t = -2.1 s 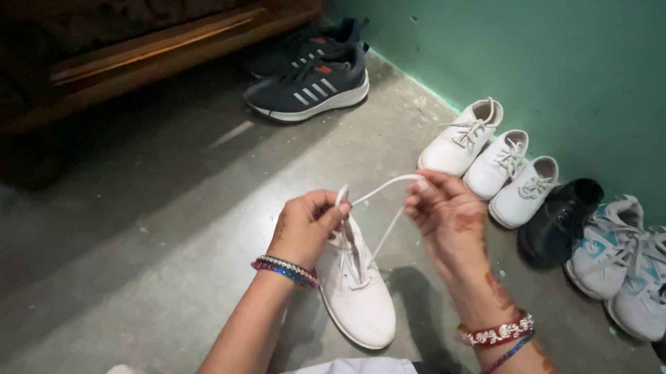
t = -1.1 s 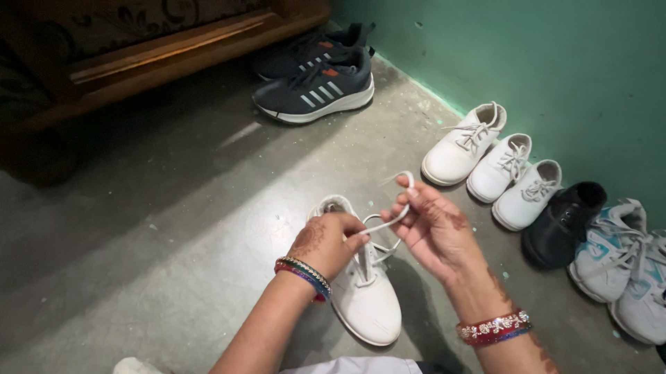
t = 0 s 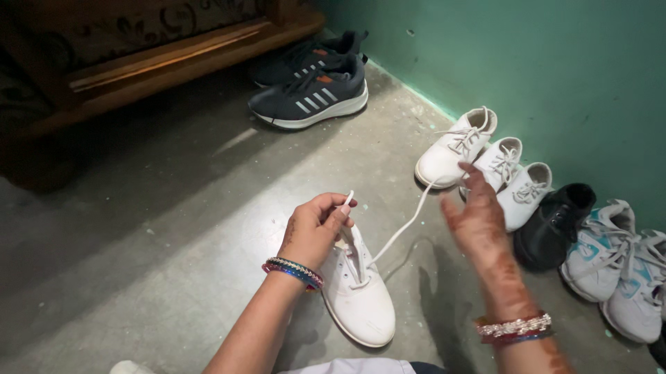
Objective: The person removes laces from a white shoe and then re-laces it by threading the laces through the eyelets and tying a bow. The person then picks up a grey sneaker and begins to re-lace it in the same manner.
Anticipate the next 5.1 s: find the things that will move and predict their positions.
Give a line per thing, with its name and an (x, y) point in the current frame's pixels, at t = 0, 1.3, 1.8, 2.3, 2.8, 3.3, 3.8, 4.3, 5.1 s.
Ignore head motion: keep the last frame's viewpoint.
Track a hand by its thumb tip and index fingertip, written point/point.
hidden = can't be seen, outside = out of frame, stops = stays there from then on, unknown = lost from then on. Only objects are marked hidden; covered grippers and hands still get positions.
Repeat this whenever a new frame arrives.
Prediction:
white shoelace: (364, 249) (376, 233) (362, 228) (361, 233) (361, 239) (359, 254) (357, 261) (355, 265) (350, 269)
left hand: (347, 208)/(353, 206) (352, 240)/(353, 218) (353, 223)/(349, 218) (348, 220)/(346, 203) (350, 227)/(346, 205) (329, 284)/(342, 248) (331, 280)/(340, 259) (331, 283)/(334, 265) (332, 281)/(335, 262)
right hand: (438, 197)/(454, 170) (399, 199)/(386, 198) (367, 227)/(367, 219) (363, 229)/(363, 221) (362, 227)/(361, 220) (363, 258)/(360, 251) (361, 266)/(358, 259) (348, 272)/(345, 264) (349, 277)/(343, 271)

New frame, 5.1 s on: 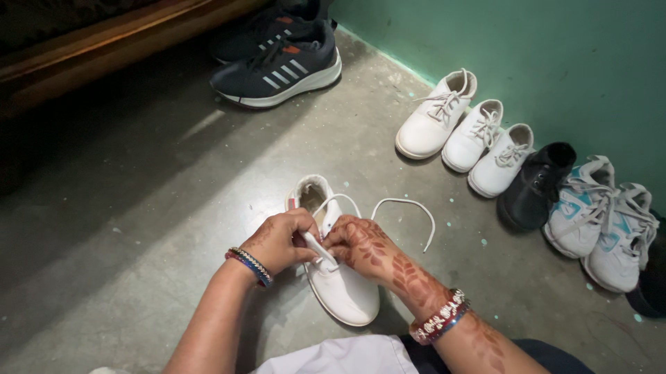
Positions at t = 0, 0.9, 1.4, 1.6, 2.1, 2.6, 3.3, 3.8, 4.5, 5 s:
white lace-up shoe: (334, 258) (315, 240) (322, 239) (322, 240) (328, 239) (329, 241) (331, 246) (328, 244) (315, 256) (306, 263)
white shoelace: (331, 247) (313, 221) (332, 220) (333, 227) (353, 221) (329, 242) (332, 230) (325, 238) (335, 223) (323, 202)
left hand: (313, 261)/(315, 241) (307, 241)/(302, 216) (307, 247)/(310, 216) (311, 250)/(311, 223) (320, 251)/(311, 222) (318, 255)/(314, 228) (322, 234)/(319, 228) (195, 168)/(149, 164) (304, 244)/(324, 221) (311, 210)/(309, 212)
right hand: (331, 256)/(324, 250) (311, 235)/(311, 228) (356, 240)/(358, 223) (328, 254)/(336, 232) (388, 193)/(394, 178) (319, 260)/(321, 255) (357, 225)/(343, 203) (358, 218)/(363, 213) (376, 173)/(367, 164) (366, 185)/(360, 180)

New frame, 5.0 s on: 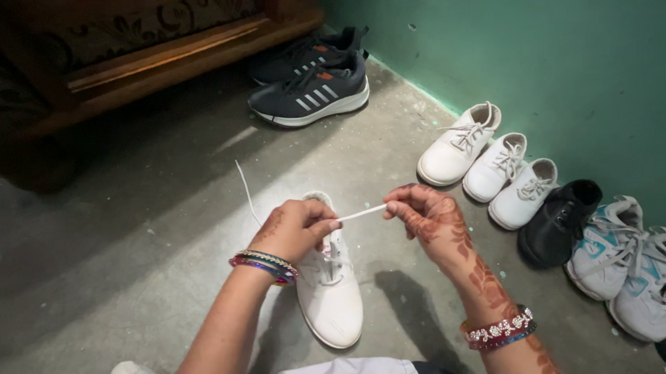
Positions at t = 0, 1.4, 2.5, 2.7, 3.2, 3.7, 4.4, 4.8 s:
white shoelace: (349, 218) (347, 228) (334, 277) (333, 275) (328, 273) (325, 275) (326, 267) (321, 261)
left hand: (337, 226)/(334, 227) (357, 233)/(360, 213) (302, 256)/(324, 245) (304, 255)/(320, 240) (301, 259)/(317, 243) (305, 255)/(318, 246) (310, 256)/(318, 235) (317, 256)/(320, 239)
right hand: (391, 205)/(385, 200) (360, 220)/(353, 209) (346, 236)/(340, 232) (344, 236)/(342, 232) (340, 255)/(335, 248) (330, 258)/(327, 251) (333, 262)/(328, 241) (322, 261)/(322, 252)

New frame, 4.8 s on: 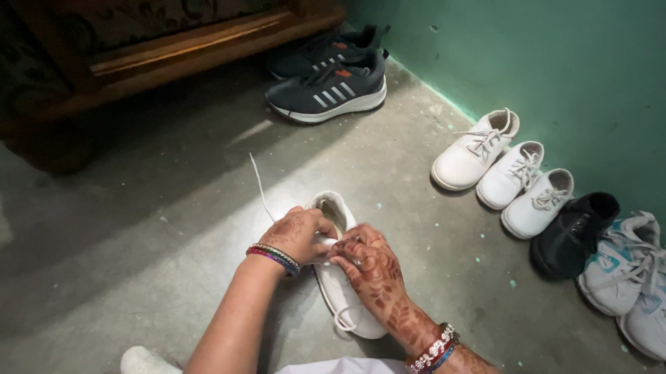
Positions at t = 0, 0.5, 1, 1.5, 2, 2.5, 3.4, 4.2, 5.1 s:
white lace-up shoe: (342, 270) (353, 268) (352, 268) (353, 265) (351, 264) (355, 261) (353, 259) (357, 263) (357, 263)
white shoelace: (333, 260) (359, 267) (355, 248) (353, 258) (347, 260) (352, 267) (328, 259) (357, 236) (331, 226)
left hand: (328, 254)/(332, 238) (326, 258)/(338, 241) (336, 263)/(345, 244) (338, 261)/(345, 245) (338, 263)/(347, 246) (341, 255)/(346, 233) (251, 224)/(254, 222) (366, 220)/(359, 215) (314, 187)/(329, 191)
right hand: (334, 259)/(334, 251) (412, 213)/(412, 203) (371, 231)/(374, 228) (365, 256)/(364, 232) (353, 268)/(356, 257) (356, 284)/(365, 284) (361, 262)/(355, 255) (362, 230)/(355, 234) (340, 245)/(343, 235)

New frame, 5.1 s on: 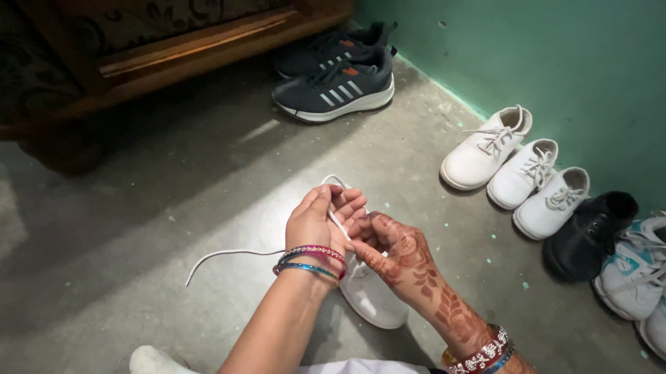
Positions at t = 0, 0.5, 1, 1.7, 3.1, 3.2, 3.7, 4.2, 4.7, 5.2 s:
white shoelace: (339, 226) (384, 213) (335, 246) (365, 224) (374, 241) (374, 241) (376, 243) (379, 238) (379, 239) (370, 248)
left hand: (322, 187)/(337, 191) (391, 215)/(389, 196) (322, 176)/(321, 169) (363, 221)/(358, 219) (367, 238)/(366, 234) (367, 238)/(366, 234) (371, 240)/(369, 233) (375, 258)/(365, 237) (380, 255)/(366, 235) (369, 218)/(362, 235)
right hand: (349, 246)/(352, 236) (399, 210)/(398, 197) (373, 249)/(360, 228) (368, 233)/(369, 216) (380, 230)/(380, 219) (379, 230)/(379, 219) (379, 241)/(381, 236) (436, 226)/(438, 224) (402, 227)/(404, 222) (378, 248)/(383, 240)

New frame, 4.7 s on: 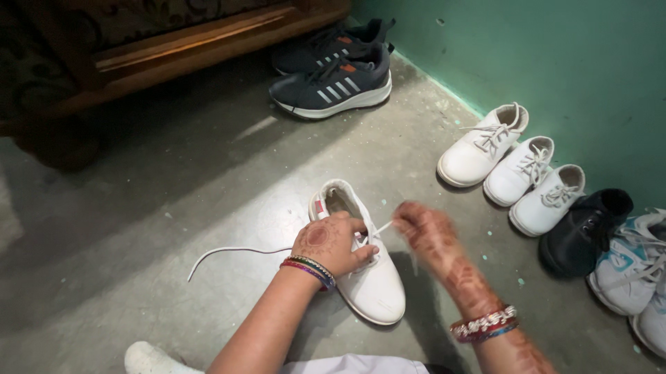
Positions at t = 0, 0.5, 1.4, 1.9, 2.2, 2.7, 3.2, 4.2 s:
white shoelace: (375, 235) (365, 244) (368, 243) (363, 253) (361, 257) (364, 259) (366, 254) (380, 221)
left hand: (375, 251)/(362, 231) (364, 213)/(357, 231) (350, 265)/(361, 238) (346, 260)/(359, 245) (340, 254)/(334, 229) (343, 244)/(347, 233) (336, 239)/(338, 230) (385, 226)/(384, 213)
right hand: (397, 223)/(400, 218) (374, 244)/(379, 236) (387, 228)/(389, 228) (376, 252)/(379, 258) (376, 254)/(382, 264) (381, 254)/(389, 266) (397, 249)/(406, 260) (397, 214)/(389, 213)

